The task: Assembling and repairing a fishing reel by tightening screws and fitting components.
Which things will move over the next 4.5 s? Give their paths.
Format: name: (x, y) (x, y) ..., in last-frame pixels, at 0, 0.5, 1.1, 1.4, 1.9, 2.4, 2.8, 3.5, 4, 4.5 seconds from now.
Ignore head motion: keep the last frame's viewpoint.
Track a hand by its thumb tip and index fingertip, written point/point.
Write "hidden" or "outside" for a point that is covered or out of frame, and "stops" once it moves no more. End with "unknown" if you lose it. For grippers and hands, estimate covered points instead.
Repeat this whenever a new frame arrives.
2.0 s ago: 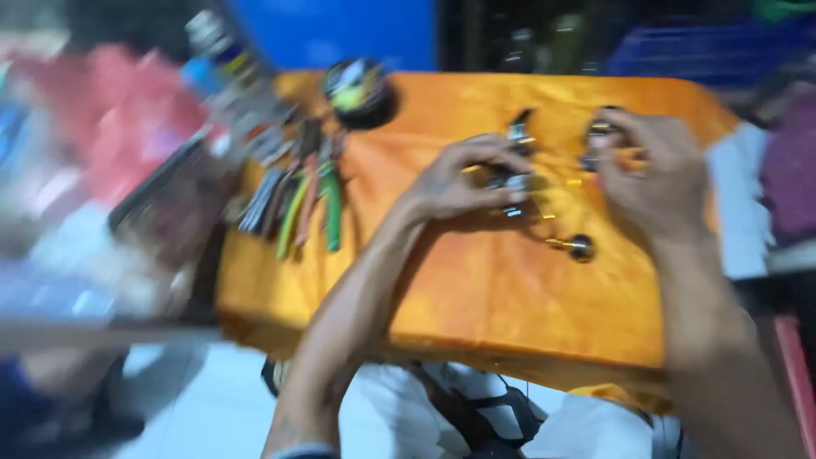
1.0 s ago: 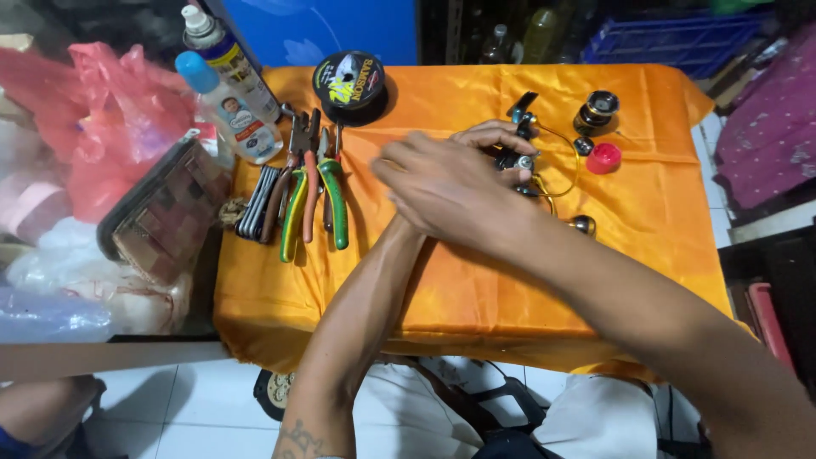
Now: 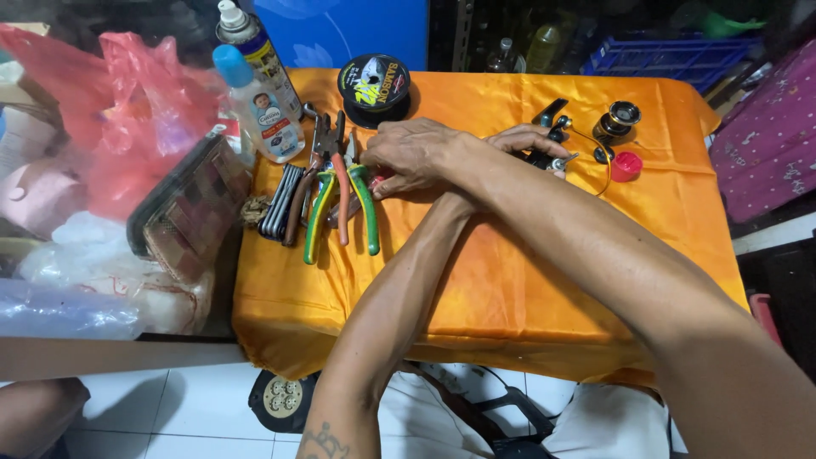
black and gold fishing reel: (548, 153) (554, 130) (549, 130) (551, 169) (555, 166) (553, 169) (551, 173) stops
screwdriver with clear and red handle: (362, 191) (379, 183) (408, 161) (676, 28) (720, 153) (683, 188) (687, 187) (678, 194) stops
left hand: (563, 177)/(564, 149) (545, 173)/(565, 150) (548, 181)/(563, 156) (559, 178)/(565, 149) (564, 173)/(569, 146) (556, 176)/(563, 153) (554, 183)/(564, 158) (552, 179)/(566, 166) stops
right hand: (376, 197)/(384, 175) (384, 190)/(387, 187) (423, 175)/(422, 155) (624, 84)/(594, 64) (646, 147)/(615, 155) (619, 162)/(605, 165) (617, 171)/(601, 176) (609, 176)/(595, 179) stops

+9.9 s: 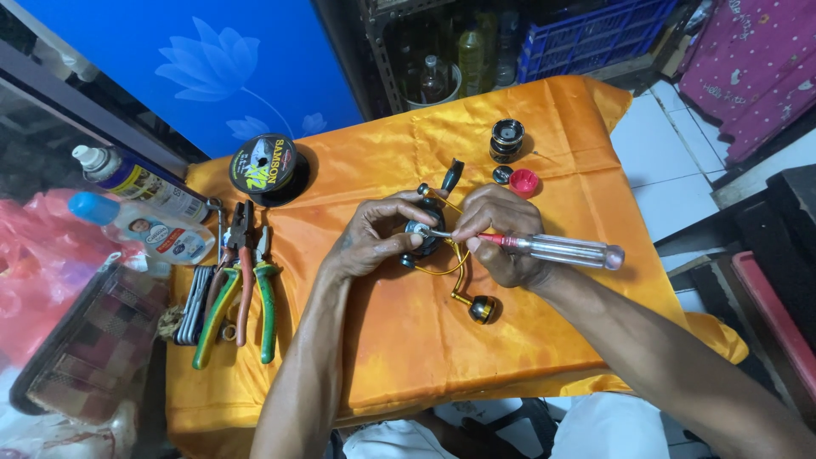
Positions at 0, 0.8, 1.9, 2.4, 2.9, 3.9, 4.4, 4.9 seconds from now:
screwdriver with clear and red handle: (528, 245) (517, 272) (521, 270) (517, 272) (510, 281) (414, 351) (241, 275) (223, 271)
left hand: (418, 239)/(427, 219) (422, 241)/(431, 219) (423, 242)/(431, 215) (423, 241)/(431, 215) (425, 242)/(432, 215) (425, 233)/(427, 207) (434, 228)/(436, 200) (447, 229)/(453, 203)
right hand: (466, 238)/(457, 239) (463, 258)/(454, 256) (464, 262)/(456, 256) (466, 267)/(457, 257) (459, 273)/(453, 259) (366, 324)/(356, 303) (230, 254)/(213, 249) (226, 264)/(216, 248)

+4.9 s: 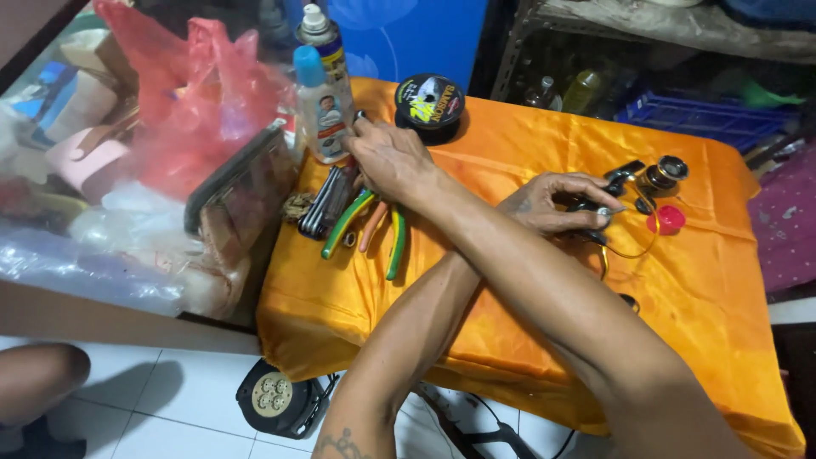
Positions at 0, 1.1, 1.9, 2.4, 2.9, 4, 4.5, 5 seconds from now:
screwdriver with clear and red handle: (344, 181) (362, 171) stops
left hand: (606, 226)/(620, 204) (595, 223)/(615, 198) (593, 223)/(613, 200) (591, 223)/(609, 204) (592, 221)/(606, 204) (579, 221)/(590, 191) (584, 225)/(587, 183) (586, 224)/(593, 184)
right hand: (354, 175)/(351, 156) (624, 221)/(627, 201) (631, 224)/(630, 219) (639, 229)/(633, 199) (637, 228)/(632, 188) (630, 231)/(622, 197) stops

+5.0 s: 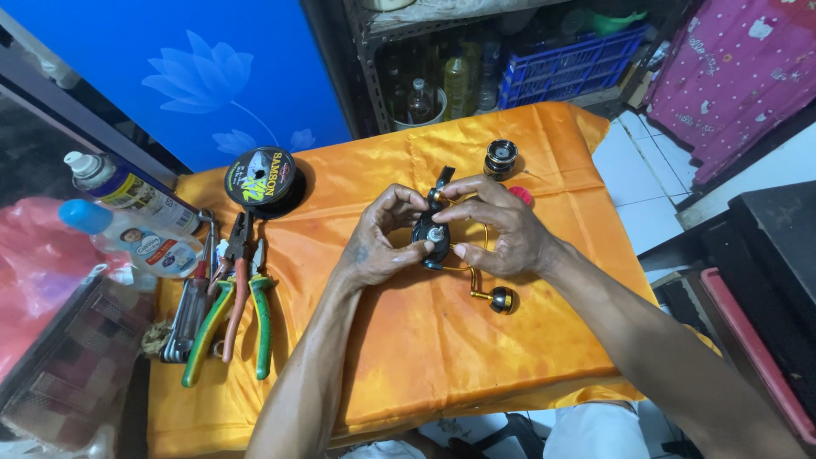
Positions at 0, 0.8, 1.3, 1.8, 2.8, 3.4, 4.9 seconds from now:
left hand: (432, 246)/(423, 206) (434, 263)/(437, 185) (464, 277)/(447, 203) (448, 264)/(444, 218) (453, 258)/(435, 213) (461, 260)/(439, 217) (455, 257)/(440, 205)
right hand: (453, 249)/(436, 218) (490, 186)/(470, 181) (456, 222)/(450, 179) (451, 254)/(440, 203) (439, 261)/(430, 229) (437, 251)/(433, 227) (436, 242)/(434, 226)

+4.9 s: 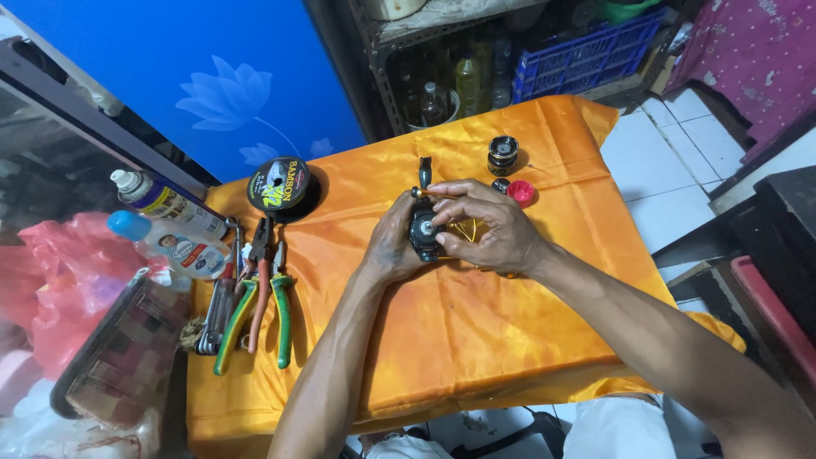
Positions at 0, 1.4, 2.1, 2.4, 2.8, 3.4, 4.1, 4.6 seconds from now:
left hand: (458, 250)/(441, 201) (466, 254)/(442, 205) (459, 252)/(436, 204) (457, 248)/(427, 205) (452, 242)/(423, 204) (455, 241)/(424, 203) (458, 254)/(435, 201) (434, 263)/(405, 193)
right hand: (435, 236)/(433, 220) (440, 235)/(433, 225) (445, 250)/(428, 239) (447, 249)/(426, 235) (446, 250)/(425, 234) (445, 252)/(426, 235) (429, 268)/(425, 186) (435, 266)/(431, 182)

